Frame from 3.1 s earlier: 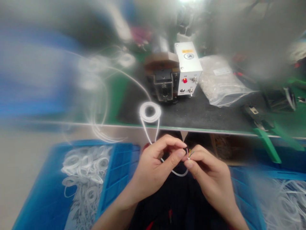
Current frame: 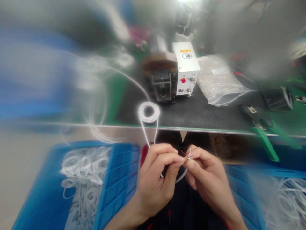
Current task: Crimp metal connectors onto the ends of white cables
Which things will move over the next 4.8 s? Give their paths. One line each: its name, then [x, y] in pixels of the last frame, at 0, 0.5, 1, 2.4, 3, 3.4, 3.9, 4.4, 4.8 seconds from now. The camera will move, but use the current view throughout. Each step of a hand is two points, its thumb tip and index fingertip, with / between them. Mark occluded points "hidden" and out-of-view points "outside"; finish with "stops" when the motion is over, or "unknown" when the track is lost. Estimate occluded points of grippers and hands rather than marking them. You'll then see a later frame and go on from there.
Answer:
left hand: [175, 160]/[180, 160] [176, 160]/[182, 153] [176, 165]/[186, 170] [181, 154]/[182, 153] [184, 159]/[186, 159] [183, 160]/[185, 160] [178, 155]/[179, 162] [179, 157]/[181, 166] [181, 154]/[183, 162]
right hand: [186, 161]/[187, 163] [183, 160]/[182, 165] [184, 161]/[184, 167] [189, 162]/[188, 165] [187, 165]/[186, 173] [184, 167]/[184, 174] [184, 162]/[183, 168] [186, 163]/[184, 169] [186, 161]/[185, 163]

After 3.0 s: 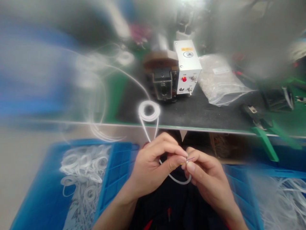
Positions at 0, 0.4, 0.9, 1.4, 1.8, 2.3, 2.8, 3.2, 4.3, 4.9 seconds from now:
left hand: [185, 158]/[186, 158] [183, 159]/[185, 159] [179, 154]/[179, 161] [179, 156]/[181, 165] [182, 153]/[183, 161] [181, 153]/[182, 158] [189, 163]/[188, 157] [189, 159]/[186, 156] [179, 157]/[181, 158] [183, 160]/[186, 161]
right hand: [187, 164]/[186, 172] [185, 166]/[185, 173] [185, 161]/[184, 167] [186, 162]/[185, 168] [186, 160]/[186, 162] [186, 158]/[186, 162] [189, 157]/[192, 159] [188, 158]/[188, 161] [188, 151]/[190, 160] [191, 160]/[189, 161]

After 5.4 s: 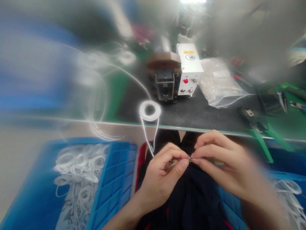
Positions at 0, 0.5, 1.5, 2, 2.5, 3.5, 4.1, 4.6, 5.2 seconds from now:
left hand: [185, 162]/[189, 163] [185, 161]/[188, 163] [185, 161]/[185, 160] [188, 161]/[188, 162] [185, 160]/[184, 164] [184, 163]/[183, 166] [182, 161]/[182, 164] [181, 158]/[180, 163] [178, 154]/[177, 161]
right hand: [199, 157]/[193, 162] [192, 159]/[190, 161] [190, 156]/[189, 161] [185, 156]/[188, 160] [178, 153]/[187, 156] [181, 160]/[188, 162] [177, 156]/[185, 158] [177, 151]/[185, 158] [180, 146]/[185, 158]

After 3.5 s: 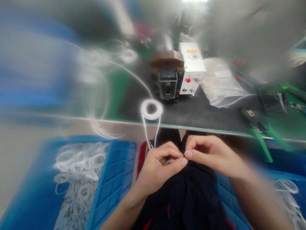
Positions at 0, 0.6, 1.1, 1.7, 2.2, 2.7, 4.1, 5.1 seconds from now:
left hand: [186, 162]/[185, 164] [183, 159]/[184, 163] [183, 157]/[182, 161] [179, 152]/[179, 159] [177, 151]/[177, 160] [181, 153]/[180, 159] stops
right hand: [183, 159]/[189, 161] [179, 154]/[186, 157] [179, 149]/[186, 157] [182, 145]/[186, 157] [182, 148]/[185, 159] [184, 154]/[183, 155] [186, 154]/[186, 157] [185, 159]/[185, 164]

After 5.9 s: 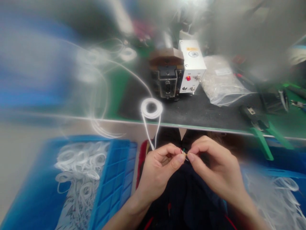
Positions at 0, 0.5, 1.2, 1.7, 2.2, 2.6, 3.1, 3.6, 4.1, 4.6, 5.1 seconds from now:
right hand: [190, 155]/[193, 160] [186, 158]/[188, 162] [189, 156]/[191, 156] [185, 150]/[188, 157] [184, 148]/[188, 156] [187, 155]/[190, 160] [185, 152]/[189, 160] [184, 152]/[187, 158] [187, 153]/[190, 161] [189, 158]/[190, 161] [191, 157]/[190, 160]

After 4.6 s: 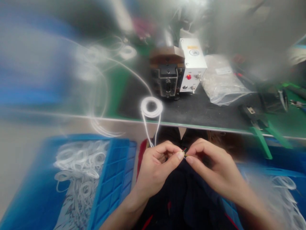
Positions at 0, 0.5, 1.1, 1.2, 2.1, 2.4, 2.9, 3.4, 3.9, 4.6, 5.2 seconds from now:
left hand: [183, 154]/[182, 158] [185, 156]/[184, 160] [185, 158]/[184, 162] [185, 158]/[184, 162] [182, 153]/[182, 157] [182, 154]/[183, 158] [186, 156]/[186, 160] [187, 158]/[186, 163] [184, 156]/[185, 161] [180, 148]/[184, 155] [185, 152]/[184, 158]
right hand: [189, 157]/[190, 160] [191, 156]/[190, 159] [191, 157]/[192, 161] [191, 156]/[191, 159] [184, 157]/[186, 165] [188, 157]/[190, 164] [192, 156]/[194, 162] [190, 155]/[194, 163] [190, 154]/[192, 161] [187, 147]/[188, 154] [187, 149]/[189, 156]

